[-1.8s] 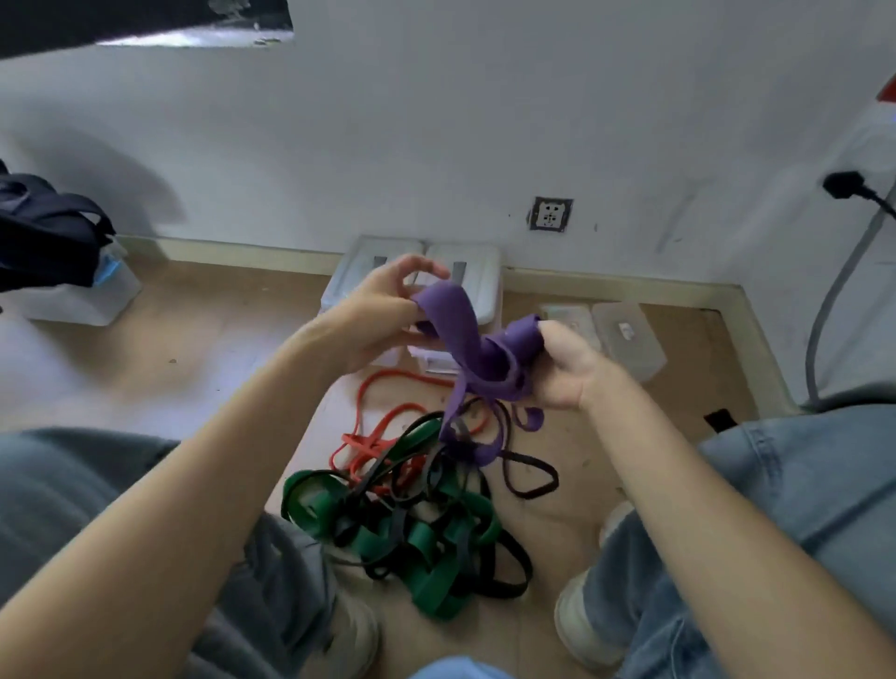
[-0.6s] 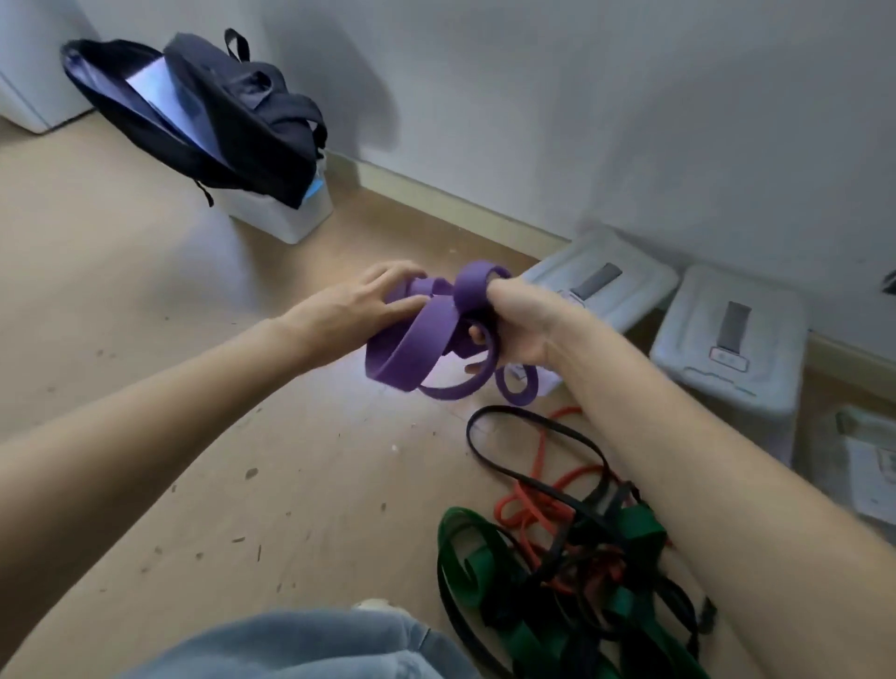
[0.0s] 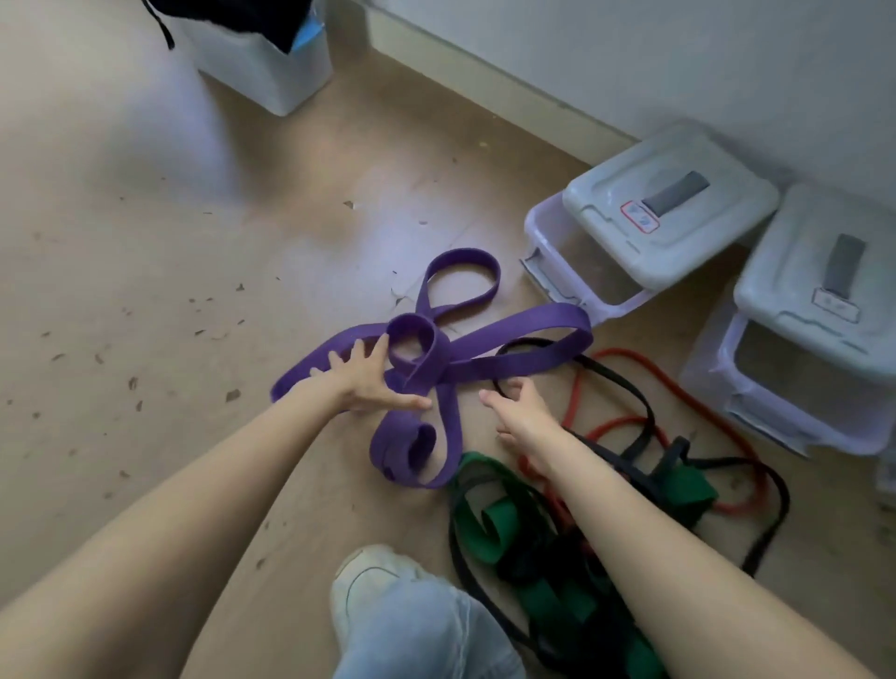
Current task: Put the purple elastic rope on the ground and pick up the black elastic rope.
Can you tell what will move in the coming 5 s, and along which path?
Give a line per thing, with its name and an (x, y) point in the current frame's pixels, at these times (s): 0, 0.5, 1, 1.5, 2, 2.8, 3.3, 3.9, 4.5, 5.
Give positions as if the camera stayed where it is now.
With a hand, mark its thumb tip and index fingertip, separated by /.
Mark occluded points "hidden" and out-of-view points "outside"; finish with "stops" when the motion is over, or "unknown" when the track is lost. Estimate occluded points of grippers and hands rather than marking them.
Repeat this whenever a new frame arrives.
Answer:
purple elastic band: (424, 357) (434, 354) (448, 364) (394, 369) (372, 354) (506, 463) stops
thin black elastic rope: (637, 441) (637, 441) (637, 441) (637, 441) (637, 441) (616, 454) outside outside outside outside
left hand: (429, 401)/(382, 333) (431, 412)/(412, 341) (432, 413)/(422, 355) (389, 387)/(375, 325) (338, 370)/(359, 320) (542, 452)/(558, 407) outside outside outside unknown
right hand: (479, 391)/(502, 381) (561, 364)/(605, 358) (581, 334)/(599, 342) (474, 373)/(475, 363) (394, 415)/(381, 365) (611, 507)/(601, 459) outside unknown

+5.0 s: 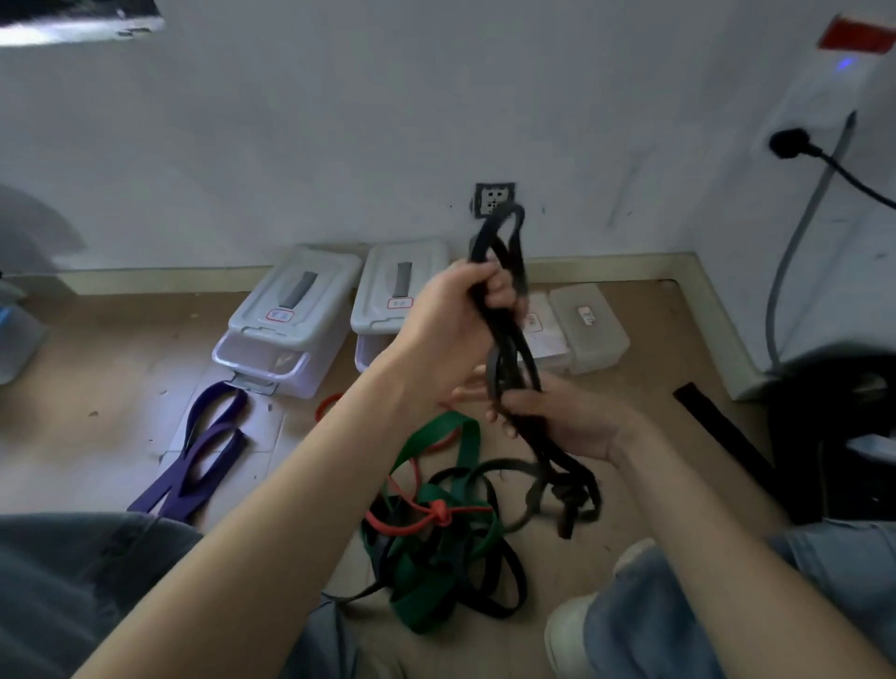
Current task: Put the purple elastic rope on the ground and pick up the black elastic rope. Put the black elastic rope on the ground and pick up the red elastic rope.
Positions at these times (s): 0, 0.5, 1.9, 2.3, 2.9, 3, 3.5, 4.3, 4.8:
thin black elastic rope: (521, 371) (595, 400) (592, 479) stops
red elastic rope: (413, 497) (413, 497) (371, 459) (367, 438) (365, 476) (379, 466) (457, 502) (274, 469) (317, 537)
left hand: (499, 276)/(497, 271) (535, 446)/(535, 455) (389, 506)/(391, 495) (376, 447)/(379, 451) (279, 287)/(274, 298) (294, 343)/(305, 365) (468, 569)/(476, 560) (279, 410)/(272, 441) (284, 451)/(291, 471)
right hand: (481, 400)/(456, 394) (615, 372)/(609, 353) (444, 487)/(448, 500) (495, 306)/(485, 336) (441, 516)/(448, 509) (468, 472)/(472, 468) (444, 343)/(460, 337) (315, 429)/(315, 426) (304, 574)/(320, 541)

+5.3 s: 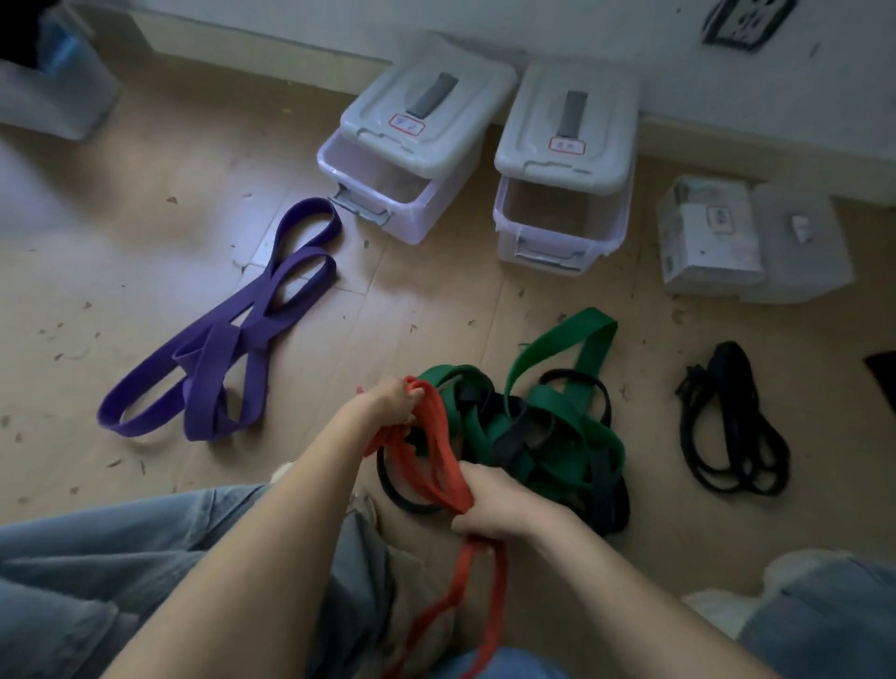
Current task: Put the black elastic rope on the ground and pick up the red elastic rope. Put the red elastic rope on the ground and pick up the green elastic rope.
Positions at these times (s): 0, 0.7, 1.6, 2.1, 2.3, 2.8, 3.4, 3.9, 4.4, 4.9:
red elastic rope: (434, 469) (370, 399) (464, 247) hidden hidden hidden hidden hidden hidden hidden
tangled green and black elastic bands: (532, 427) (532, 427) (559, 432) (550, 432) (563, 440) (778, 357) outside outside (847, 534) (797, 457)
left hand: (425, 388)/(413, 404) (385, 345)/(396, 376) (445, 319)/(402, 294) (496, 399)/(470, 376) (523, 456)/(503, 410) (882, 255)/outside (850, 381)/(814, 328) outside (756, 527)/(750, 476) (856, 194)/(860, 260)
right hand: (457, 521)/(453, 491) (371, 376)/(368, 363) (537, 379)/(533, 364) (600, 428)/(578, 398) (643, 409)/(630, 409) (831, 336)/(797, 334) outside outside/(855, 349) outside (819, 482)/(830, 392)

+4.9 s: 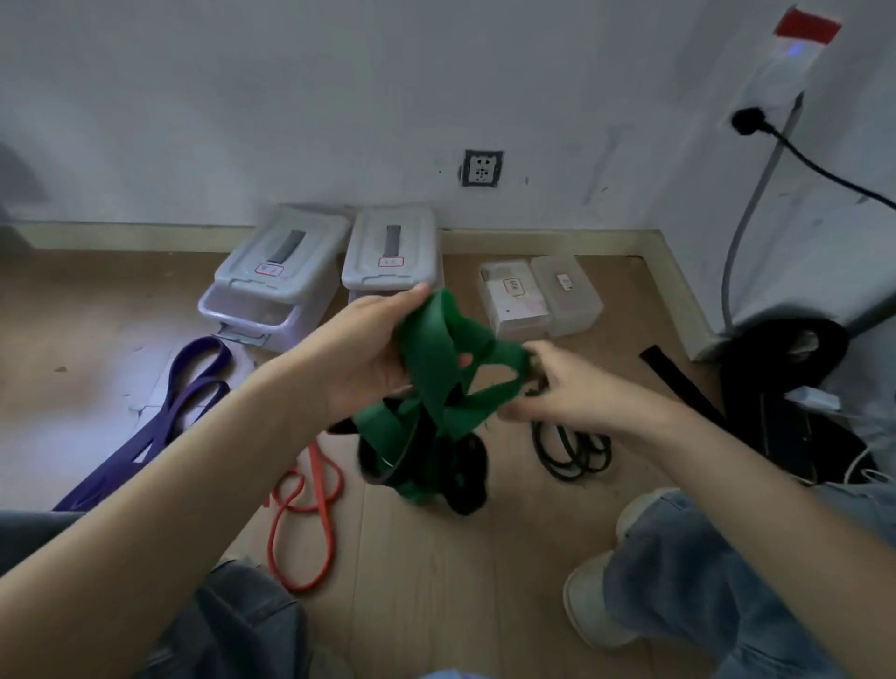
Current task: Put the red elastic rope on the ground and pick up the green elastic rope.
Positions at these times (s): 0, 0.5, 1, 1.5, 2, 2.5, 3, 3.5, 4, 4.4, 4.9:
tangled green and black elastic bands: (437, 399) (415, 372) (414, 394) (468, 426) (445, 382) (476, 428) (446, 412) (413, 415) (482, 384) (512, 422) (480, 408)
left hand: (429, 282)/(456, 306) (418, 210)/(453, 208) (418, 256)/(452, 263) (434, 377)/(435, 350) (433, 288)/(435, 300) (494, 416)/(450, 379) (392, 351)/(404, 354) (393, 360)/(403, 373) (379, 360)/(376, 343) (431, 444)/(450, 390) (464, 419)/(472, 374)
right hand: (487, 416)/(491, 370) (403, 465)/(419, 367) (427, 394)/(425, 381) (503, 297)/(479, 320) (469, 454)/(486, 446) (483, 370)/(479, 377) (517, 380)/(528, 345) (441, 385)/(465, 383) (540, 306)/(557, 299) (569, 292)/(562, 286) (534, 230)/(524, 265)

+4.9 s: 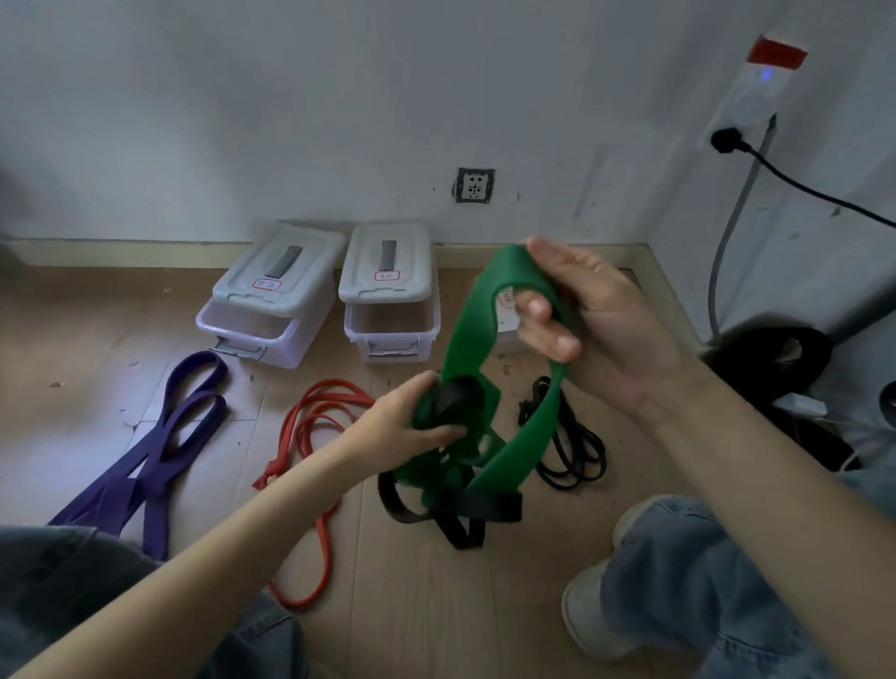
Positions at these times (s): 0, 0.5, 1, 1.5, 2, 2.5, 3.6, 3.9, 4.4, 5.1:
tangled green and black elastic bands: (476, 413) (456, 440) (453, 455) (504, 346) (457, 431) (470, 389) (414, 386) (473, 439) (416, 442) (461, 415)
left hand: (461, 426)/(468, 383) (449, 336)/(465, 344) (391, 286)/(394, 320) (490, 420)/(457, 336) (430, 369)/(434, 357) (371, 280)/(358, 308) (410, 250)/(436, 271) (477, 424)/(464, 408) (491, 350)/(482, 372) (462, 443)/(484, 385)
right hand: (525, 243)/(516, 275) (506, 340)/(496, 322) (453, 358)/(455, 351) (549, 253)/(536, 275) (491, 335)/(485, 348) (526, 288)/(517, 304) (414, 457)/(416, 427) (482, 310)/(481, 326) (495, 455)/(483, 373) (530, 263)/(510, 242)

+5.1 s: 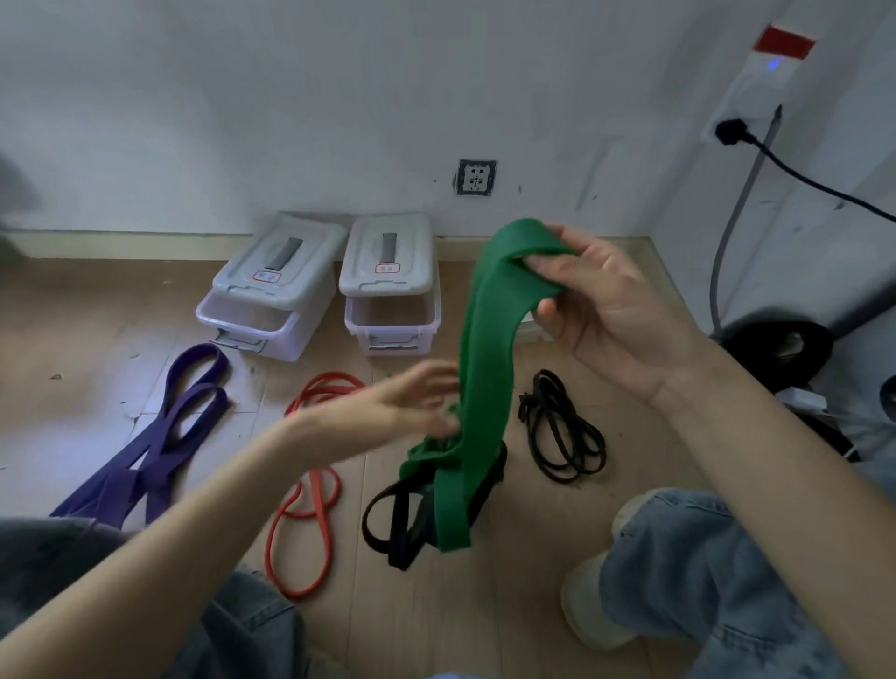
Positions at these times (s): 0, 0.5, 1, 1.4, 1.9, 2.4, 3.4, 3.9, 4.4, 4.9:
tangled green and black elastic bands: (462, 406) (446, 433) (492, 392) (441, 424) (505, 417) (405, 385) (419, 400) (379, 399) (470, 400) (435, 396)
left hand: (462, 434)/(485, 377) (448, 249)/(470, 264) (460, 422)/(439, 432) (401, 318)/(396, 308) (504, 396)/(468, 347) (408, 263)/(392, 259) (440, 307)/(437, 314) (385, 279)/(383, 294) (469, 348)/(491, 350) (418, 254)/(448, 261)
right hand: (532, 254)/(512, 233) (446, 380)/(446, 366) (548, 295)/(539, 291) (519, 366)/(505, 363) (548, 258)/(533, 263) (444, 433)/(434, 389) (446, 381)/(456, 351) (494, 357)/(488, 299) (522, 251)/(532, 278) (443, 408)/(442, 333)

